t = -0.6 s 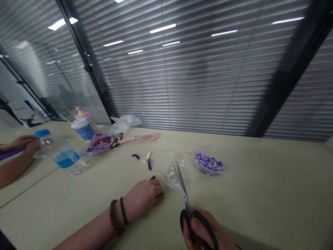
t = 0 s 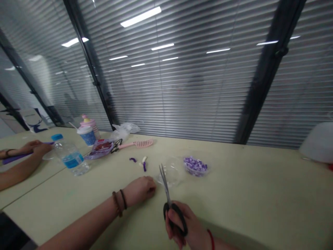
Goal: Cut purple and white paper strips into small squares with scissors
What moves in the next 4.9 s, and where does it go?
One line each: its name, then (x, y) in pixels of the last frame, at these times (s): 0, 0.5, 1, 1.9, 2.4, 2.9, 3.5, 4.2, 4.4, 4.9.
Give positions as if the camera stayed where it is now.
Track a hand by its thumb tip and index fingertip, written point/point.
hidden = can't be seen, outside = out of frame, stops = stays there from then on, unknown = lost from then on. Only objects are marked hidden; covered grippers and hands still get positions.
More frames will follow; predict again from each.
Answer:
black-handled scissors: (169, 201) (176, 203) (174, 202) (170, 210) (148, 236) (148, 227) (151, 232) stops
white folded paper strip: (140, 165) hidden hidden hidden hidden hidden (167, 208) (143, 219) (131, 227) outside
left hand: (153, 191)/(153, 197) (159, 159)/(158, 160) (142, 163)/(142, 160) (158, 154)/(157, 152) (150, 155)/(156, 157) unknown
right hand: (168, 207)/(168, 220) (176, 218)/(173, 223) (172, 217)/(174, 223) (170, 231)/(170, 230) (154, 249)/(160, 247) (154, 243)/(154, 225) (167, 214)/(165, 210) (165, 218)/(170, 217) (165, 219)/(170, 218) outside/(161, 242)

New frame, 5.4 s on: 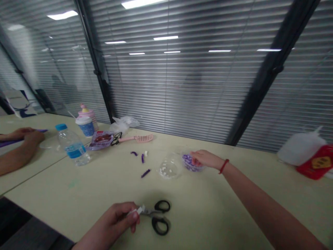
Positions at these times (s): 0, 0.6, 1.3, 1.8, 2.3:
black-handled scissors: (153, 214) (153, 214) hidden hidden (168, 188)
white folded paper strip: (135, 212) (145, 199) (144, 187) (152, 167) (150, 185)
left hand: (141, 212)/(135, 231) (159, 180)/(156, 192) (153, 166)/(152, 180) (149, 166)/(150, 180) (156, 173)/(151, 188)
right hand: (187, 155)/(189, 158) (186, 161)/(187, 164) (193, 233)/(191, 236) unknown

